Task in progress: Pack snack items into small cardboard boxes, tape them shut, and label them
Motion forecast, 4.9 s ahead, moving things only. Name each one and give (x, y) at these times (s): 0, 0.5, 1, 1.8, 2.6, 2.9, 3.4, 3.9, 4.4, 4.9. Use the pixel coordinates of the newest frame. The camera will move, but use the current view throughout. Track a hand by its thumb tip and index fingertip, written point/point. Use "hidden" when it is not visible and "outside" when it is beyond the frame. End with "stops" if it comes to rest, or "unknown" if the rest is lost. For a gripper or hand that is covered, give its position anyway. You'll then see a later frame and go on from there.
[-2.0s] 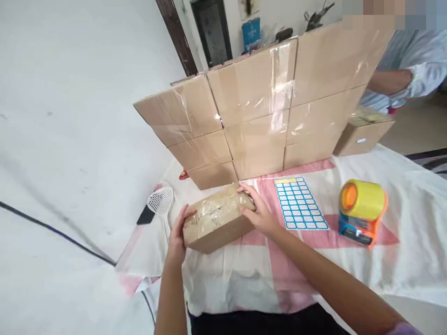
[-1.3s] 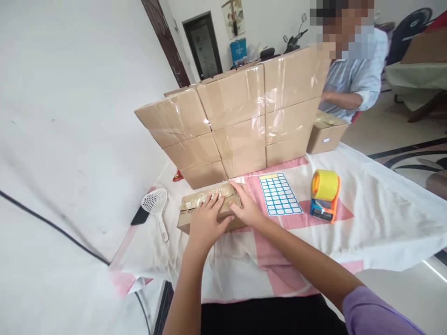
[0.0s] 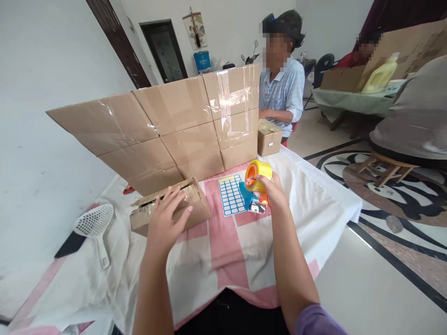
tape dispenser with yellow roll: (256, 186) (234, 199) (233, 203) (237, 209) (229, 214) (228, 218) (228, 222) (229, 222) (228, 224) (226, 223)
left hand: (190, 207)/(189, 194) (230, 218)/(235, 220) (231, 230)/(233, 229) (240, 239)/(241, 245) (232, 257)/(227, 273) (235, 253)/(234, 267) (234, 258)/(233, 269) (228, 258)/(232, 270) (225, 260)/(232, 272) (221, 258)/(226, 271)
right hand: (254, 175)/(254, 174) (220, 198)/(226, 191) (222, 195)/(228, 191) (226, 197)/(232, 194) (218, 201)/(224, 201) (222, 200)/(222, 202) (220, 202)/(223, 210) (222, 201)/(224, 209) (220, 202)/(222, 210) (219, 199)/(220, 208)

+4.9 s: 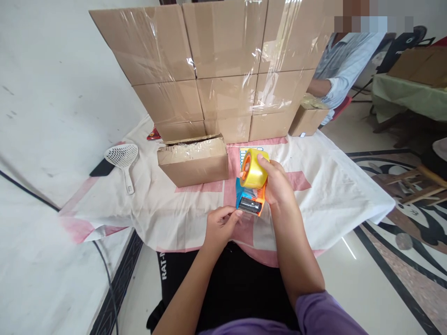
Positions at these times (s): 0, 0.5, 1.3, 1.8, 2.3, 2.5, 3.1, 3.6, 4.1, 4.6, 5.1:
tape dispenser with yellow roll: (252, 181) (249, 180) (243, 182) (238, 180) (238, 180) (240, 181) (240, 181) (245, 181) (244, 181) (272, 160) (287, 161)
left hand: (240, 209)/(241, 222) (242, 210)/(239, 215) (236, 212)/(231, 217) (230, 209)/(226, 218) (229, 207)/(223, 218) (231, 207)/(226, 217) (227, 205)/(222, 221) (224, 204)/(227, 219) (225, 205)/(225, 218) (210, 200)/(213, 202) (207, 199)/(205, 180)
right hand: (257, 151)/(252, 164) (252, 152)/(250, 165) (251, 152)/(244, 163) (244, 162)/(238, 163) (244, 162)/(239, 163) (247, 161)/(243, 162) (249, 158)/(243, 164) (258, 157)/(249, 162) (256, 159)/(249, 163) (275, 147)/(271, 144) (290, 150)/(299, 151)

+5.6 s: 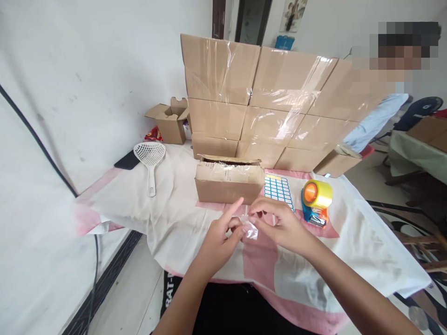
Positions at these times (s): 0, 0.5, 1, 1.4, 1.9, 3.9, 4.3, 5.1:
small taped cardboard box: (229, 181) (229, 181) (227, 179) (225, 179) (226, 177) (239, 166) stops
sheet of blue-bordered labels: (278, 191) (278, 191) (278, 191) (278, 191) (278, 191) (278, 191) (282, 200) (307, 200)
strip of clear tape: (248, 226) (228, 168) (215, 162) (208, 167) (210, 170) (210, 176) (210, 176) hidden
left hand: (246, 226)/(243, 199) (204, 173)/(204, 167) (204, 162)/(208, 153) (203, 160)/(206, 152) (205, 167)/(206, 152) unknown
right hand: (251, 219)/(250, 221) (254, 153)/(253, 158) (220, 156)/(213, 137) (210, 156)/(200, 141) (210, 159)/(202, 144) (281, 177)/(292, 177) (288, 178)/(291, 180) (317, 177)/(316, 181)

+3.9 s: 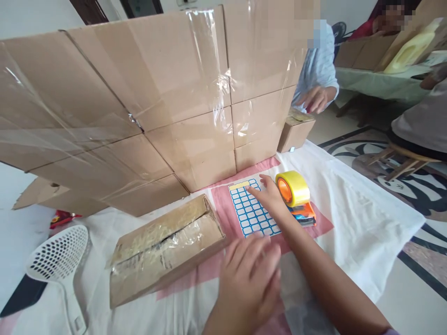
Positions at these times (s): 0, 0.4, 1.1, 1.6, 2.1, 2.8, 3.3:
sheet of blue-bordered labels: (252, 208) (259, 214) (282, 220) (265, 202) (272, 196) (260, 195) (263, 191)
small blue-bordered label: hidden hidden hidden hidden hidden (287, 177) (273, 187)
right hand: (246, 187)/(259, 175) (254, 185)/(259, 181) (282, 182)/(283, 187) (271, 185)/(272, 179) (269, 189)/(265, 181) (292, 180)/(289, 183) (275, 188)/(272, 183)

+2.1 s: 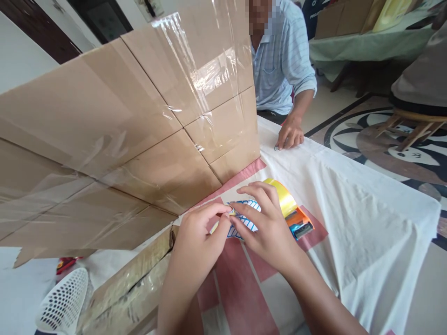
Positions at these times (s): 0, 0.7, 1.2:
sheet of blue-bordered labels: (244, 219) (234, 217) (225, 221)
small blue-bordered label: hidden (248, 202) (236, 214)
left hand: (226, 214)/(234, 218) (213, 199)/(218, 193) unknown
right hand: (234, 215)/(227, 209) (253, 204)/(250, 209) (238, 214)/(234, 209)

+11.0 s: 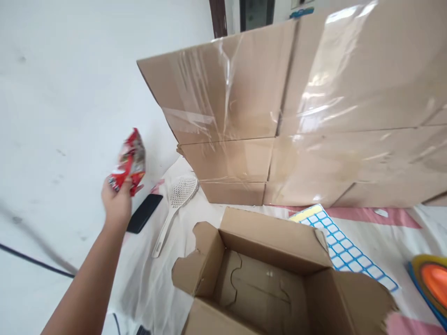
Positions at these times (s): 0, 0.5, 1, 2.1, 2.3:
small cardboard box with tabbed flaps: hidden (267, 327) outside outside outside
red snack packet: (129, 164) (273, 299) outside hidden hidden
left hand: (140, 173)/(135, 169) (217, 309)/(244, 280) outside/(296, 323) outside/(236, 326) outside/(235, 294)

